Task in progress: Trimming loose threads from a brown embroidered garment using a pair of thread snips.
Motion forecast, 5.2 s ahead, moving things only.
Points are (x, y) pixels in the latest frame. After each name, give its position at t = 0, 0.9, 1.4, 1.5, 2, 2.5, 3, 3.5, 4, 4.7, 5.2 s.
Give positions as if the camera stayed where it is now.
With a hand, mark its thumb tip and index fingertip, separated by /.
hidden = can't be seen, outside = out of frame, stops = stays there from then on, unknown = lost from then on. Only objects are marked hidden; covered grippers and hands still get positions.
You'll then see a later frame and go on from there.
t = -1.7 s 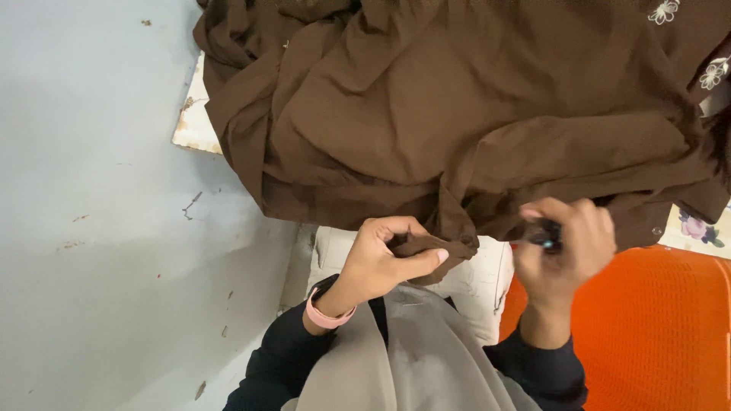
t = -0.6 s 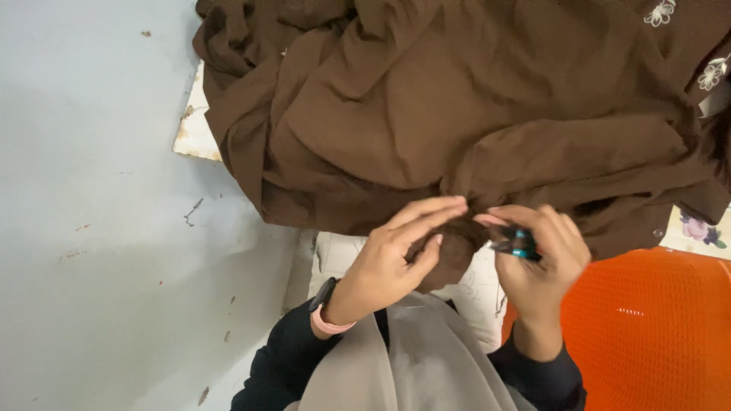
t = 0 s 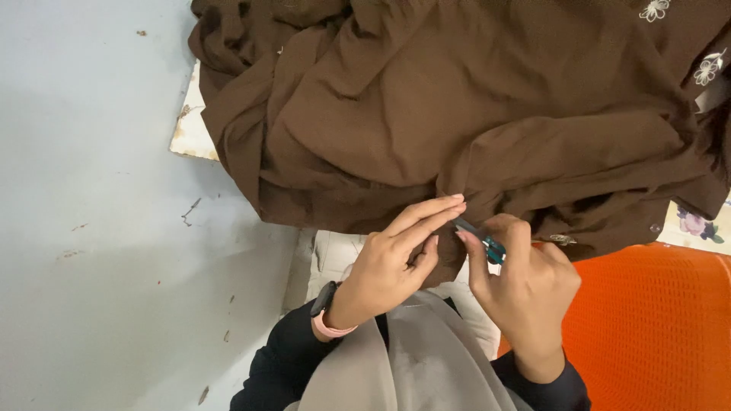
teal and black thread snips: (482, 242) (474, 246) (471, 260) (462, 262) (613, 214) (546, 253) (552, 235) (543, 230) (507, 220) (502, 243) (470, 274)
left hand: (431, 237)/(462, 206) (447, 254)/(456, 198) (449, 263)/(454, 191) (447, 261)/(451, 188) (426, 229)/(405, 162) (413, 217)/(402, 165) (417, 224)/(412, 167) (406, 243)/(412, 194) (428, 250)/(430, 229) (437, 255)/(430, 236) (440, 254)/(434, 256)
right hand: (469, 224)/(499, 230) (453, 244)/(489, 231) (437, 260)/(439, 241) (447, 252)/(434, 249) (605, 190)/(595, 193) (503, 234)/(499, 239) (520, 213)/(517, 221) (515, 206)/(511, 212) (502, 212)/(489, 207) (496, 215)/(488, 227) (473, 260)/(455, 256)

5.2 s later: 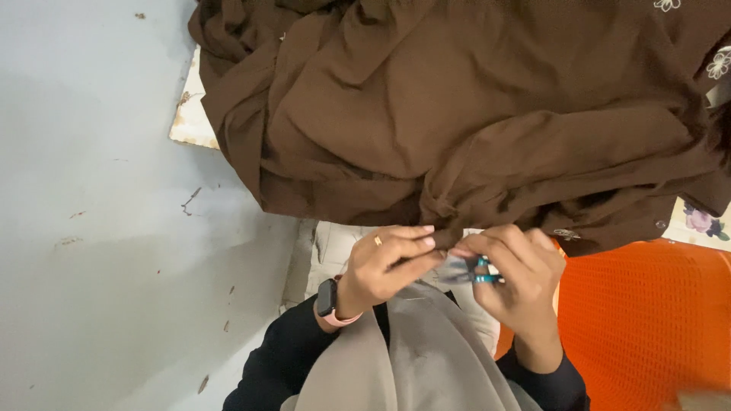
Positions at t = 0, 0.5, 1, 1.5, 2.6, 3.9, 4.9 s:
teal and black thread snips: (474, 271) (499, 255) (482, 254) (477, 257) (709, 235) (508, 264) (489, 242)
left hand: (444, 249)/(438, 252) (435, 244)/(432, 247) (448, 243)/(445, 254) (446, 258)/(450, 261) (429, 236)/(427, 246) (437, 251)/(433, 239) (442, 247)/(430, 213)
right hand: (477, 257)/(459, 252) (477, 254)/(494, 241) (471, 247)/(475, 246) (467, 251)/(476, 246) (713, 208)/(695, 218) (473, 254)/(472, 263) (473, 240)/(482, 229)

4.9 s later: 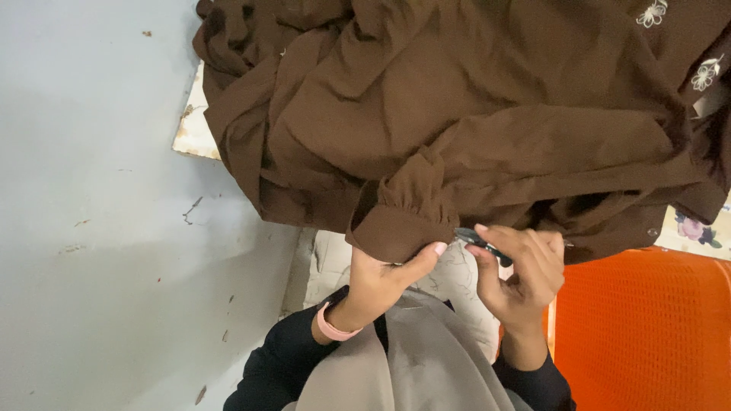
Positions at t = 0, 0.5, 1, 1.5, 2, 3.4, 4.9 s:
teal and black thread snips: (483, 244) (492, 256) (471, 246) (463, 245) (497, 256) (547, 275) (481, 250)
left hand: (438, 250)/(426, 217) (449, 254)/(438, 218) (448, 250)/(435, 217) (449, 249)/(438, 219) (416, 209)/(420, 192) (438, 242)/(414, 206) (443, 248)/(421, 208)
right hand: (468, 243)/(476, 232) (452, 243)/(460, 235) (461, 246)/(472, 234) (463, 247)/(466, 235) (453, 249)/(467, 258) (512, 241)/(535, 229) (461, 243)/(469, 233)

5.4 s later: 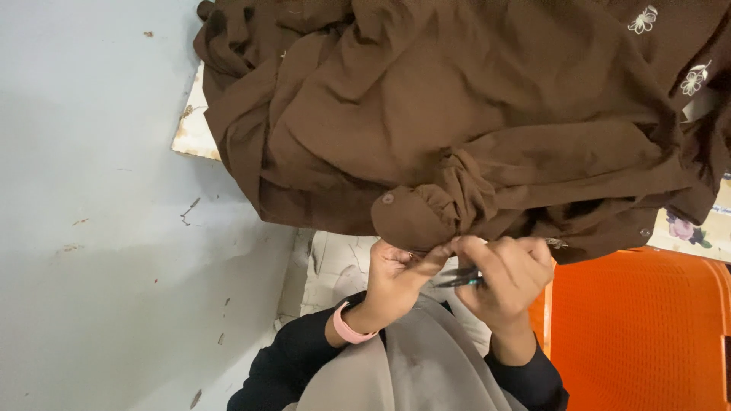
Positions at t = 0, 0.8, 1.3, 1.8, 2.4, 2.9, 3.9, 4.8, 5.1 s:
teal and black thread snips: (463, 279) (474, 245) (500, 257) (479, 257) (479, 256) (476, 254) (530, 271) (557, 262) (470, 244)
left hand: (449, 254)/(442, 230) (445, 247)/(439, 226) (436, 247)/(417, 257) (445, 253)/(445, 269) (443, 255)/(447, 243) (439, 249)/(450, 240) (443, 238)/(449, 227) (336, 202)/(380, 184) (386, 226)/(391, 209)
right hand: (460, 242)/(454, 249) (454, 239)/(462, 232) (464, 253)/(493, 232) (453, 250)/(475, 243) (456, 250)/(476, 244) (452, 249)/(472, 242) (500, 259)/(529, 246) (526, 253)/(556, 239) (437, 232)/(440, 241)

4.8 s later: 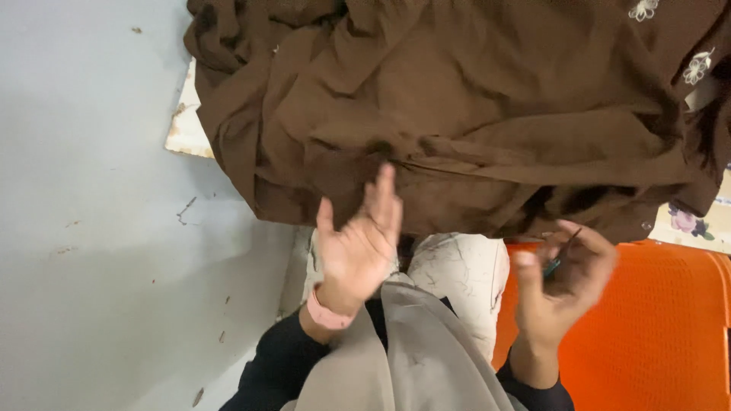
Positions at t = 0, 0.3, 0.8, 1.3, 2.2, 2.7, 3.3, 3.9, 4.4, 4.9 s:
brown embroidered garment: (448, 119) (448, 118) (459, 115) (475, 117) (452, 113) (447, 113) stops
teal and black thread snips: (559, 256) (470, 238) (424, 243) (531, 238) (533, 240) (516, 282) (507, 249) (495, 244) stops
left hand: (332, 198)/(378, 178) (383, 222)/(388, 204) (423, 143)/(413, 141) (459, 175)/(452, 171) (455, 221)/(471, 223) (451, 235)/(469, 230) (451, 229)/(466, 236) (455, 247)/(474, 236) (454, 251)/(476, 242) (439, 230)/(470, 231)
right hand: (527, 247)/(558, 233) (436, 226)/(440, 236) (384, 250)/(401, 206) (477, 214)/(480, 210) (487, 210)/(496, 201) (492, 239)/(488, 242) (487, 241)/(498, 234) (490, 235)/(499, 233) (501, 236)/(505, 232) (487, 236)/(501, 230)

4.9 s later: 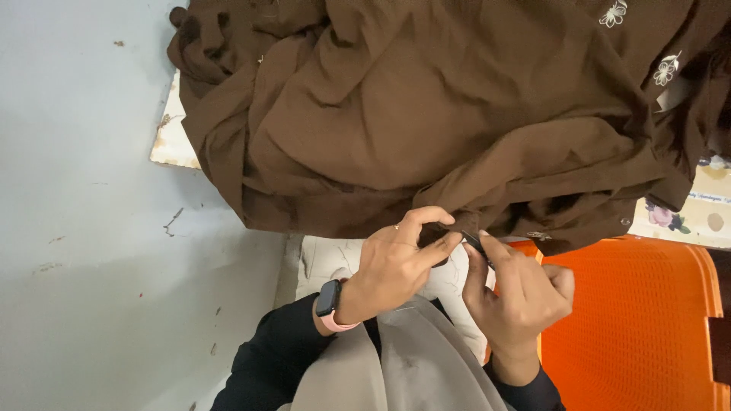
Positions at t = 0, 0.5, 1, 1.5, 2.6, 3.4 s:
teal and black thread snips: (476, 247) (458, 226) (445, 215) (447, 275) (409, 314) (430, 310)
left hand: (427, 237)/(456, 236) (371, 223)/(372, 206) (305, 285)/(317, 273) (360, 254)/(346, 246) (399, 261)/(395, 257) (402, 278)/(405, 265)
right hand: (473, 241)/(486, 235) (422, 218)/(431, 202) (414, 207)/(420, 192) (415, 247)/(422, 250) (409, 273)/(404, 278) (437, 267)/(431, 272)

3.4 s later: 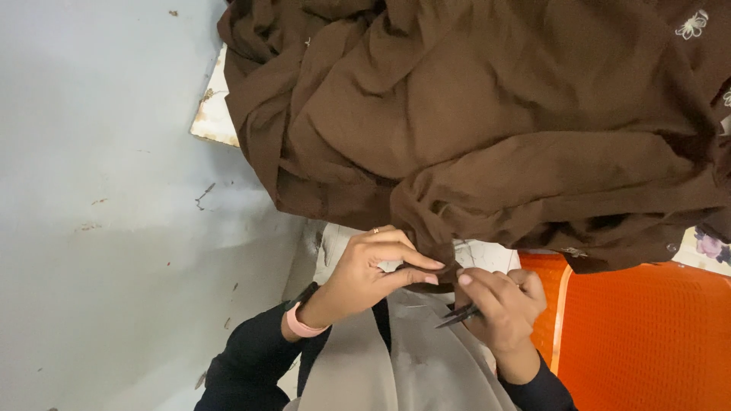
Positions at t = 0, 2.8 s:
brown embroidered garment: (474, 126) (510, 117)
teal and black thread snips: (458, 315) outside
left hand: (435, 280)/(441, 267) (375, 22)/outside
right hand: (468, 272)/(463, 276) outside

